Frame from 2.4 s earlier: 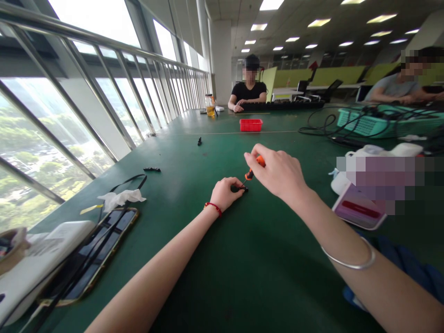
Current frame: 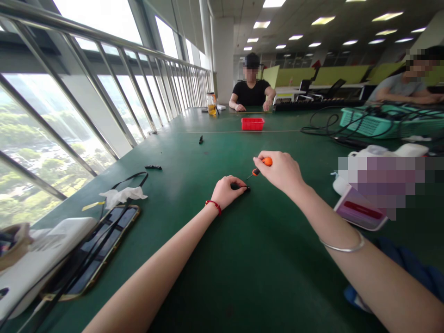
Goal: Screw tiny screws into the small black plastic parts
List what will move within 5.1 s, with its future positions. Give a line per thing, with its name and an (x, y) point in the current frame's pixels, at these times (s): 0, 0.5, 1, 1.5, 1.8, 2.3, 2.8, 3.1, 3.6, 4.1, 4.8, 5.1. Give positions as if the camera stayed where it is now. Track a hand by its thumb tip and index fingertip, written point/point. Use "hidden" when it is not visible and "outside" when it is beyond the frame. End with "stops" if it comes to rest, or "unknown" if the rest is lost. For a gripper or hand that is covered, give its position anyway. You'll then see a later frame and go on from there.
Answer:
orange and black screwdriver: (258, 169) (265, 167) (279, 193) (274, 194) (273, 194) (274, 189) (275, 195) (276, 187) (275, 196) stops
right hand: (257, 159)/(258, 167) (265, 175)/(258, 166) (278, 194)/(278, 195) (273, 196)/(274, 197) (272, 196)/(274, 196) (275, 195)/(283, 183) (274, 192)/(283, 179) (275, 192)/(286, 177) (275, 192)/(282, 178) (275, 190)/(279, 182) (273, 194)/(277, 184) (272, 195)/(275, 185)

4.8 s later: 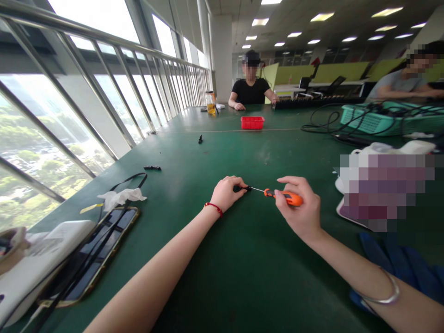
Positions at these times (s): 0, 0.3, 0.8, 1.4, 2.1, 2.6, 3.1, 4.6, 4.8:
right hand: (276, 195)/(279, 184) (274, 195)/(277, 185) (273, 197)/(283, 177) (274, 194)/(279, 181) (274, 194)/(278, 183) (273, 196)/(275, 186) (271, 199)/(278, 180) (270, 196)/(265, 197) (270, 195)/(265, 195)

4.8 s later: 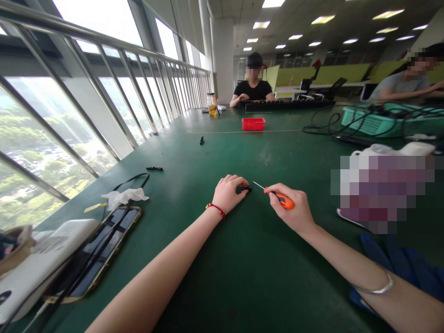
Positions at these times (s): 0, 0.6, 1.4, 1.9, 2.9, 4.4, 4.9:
orange and black screwdriver: (275, 195) (269, 191) (269, 190) (268, 190) (258, 189) (262, 187) (274, 182)
small black plastic part: (245, 188) (246, 189) (247, 189) (247, 189) (249, 193) (252, 193) (249, 198)
left hand: (246, 191)/(248, 189) (247, 190)/(247, 190) (246, 188)/(246, 190) (246, 188)/(245, 191) (253, 193)/(252, 194) (251, 193)/(251, 193) (248, 201)/(249, 203)
right hand: (271, 195)/(266, 195) (265, 197)/(260, 192) (265, 197)/(261, 193) (265, 198)/(260, 193) (254, 197)/(253, 195) (259, 194)/(257, 190) (271, 185)/(267, 185)

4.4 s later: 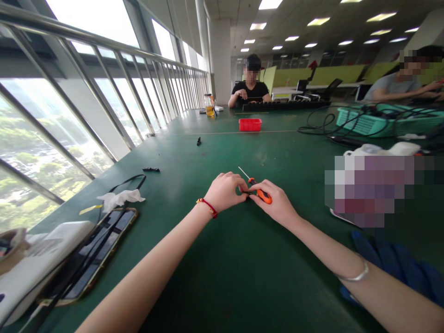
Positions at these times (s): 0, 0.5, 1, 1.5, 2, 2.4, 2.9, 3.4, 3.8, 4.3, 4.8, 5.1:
orange and black screwdriver: (257, 187) (269, 182) (265, 183) (264, 184) (264, 185) (265, 183) (282, 183) (267, 177) (265, 178) (264, 177) (261, 171) (260, 176)
small black plastic part: (246, 193) (244, 198) (160, 193) (160, 196) (162, 196) (175, 195) (241, 193) (245, 191) stops
left hand: (246, 194)/(246, 194) (243, 201)/(245, 203) (164, 197)/(164, 199) (159, 196)/(156, 197) (161, 198)/(159, 199) (177, 197)/(174, 197) (243, 194)/(245, 193) (247, 194)/(249, 192) stops
right hand: (254, 194)/(251, 191) (266, 185)/(261, 185) (262, 189)/(257, 188) (262, 189)/(257, 189) (262, 190)/(256, 190) (261, 191)/(257, 185) (280, 170)/(284, 181) (262, 165)/(267, 176) (260, 168)/(266, 177) (259, 168)/(265, 177) (256, 167)/(262, 160) (256, 169)/(258, 164)

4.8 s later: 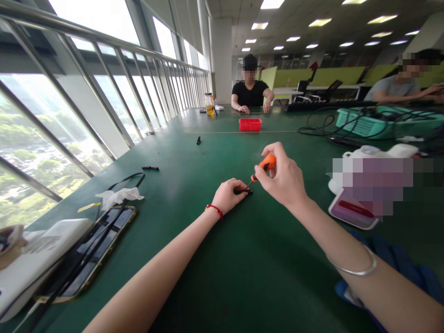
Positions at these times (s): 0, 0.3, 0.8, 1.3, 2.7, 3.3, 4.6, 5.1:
orange and black screwdriver: (261, 170) (259, 176) (255, 171) (256, 171) (257, 179) (252, 176) (256, 179) (257, 178)
right hand: (256, 167)/(262, 160) (255, 168)/(258, 164) (251, 173)/(255, 162) (247, 172)/(254, 164) (246, 172)/(252, 166) (244, 176)/(253, 160) (244, 172)/(253, 162) (246, 173)/(250, 165)

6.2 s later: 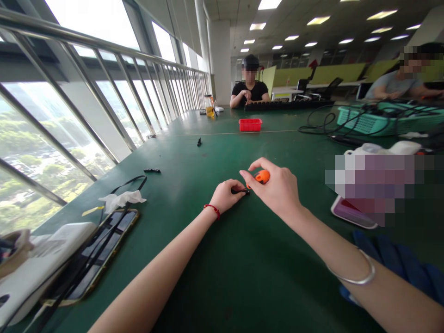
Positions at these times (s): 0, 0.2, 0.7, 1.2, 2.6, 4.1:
orange and black screwdriver: (259, 179) (252, 172) (258, 177) (258, 179) (265, 174) (263, 170)
right hand: (245, 174)/(252, 169) (245, 177)/(254, 158) (244, 175)/(253, 167) (246, 175)/(251, 167) (258, 164)/(267, 173) (260, 165)/(262, 160)

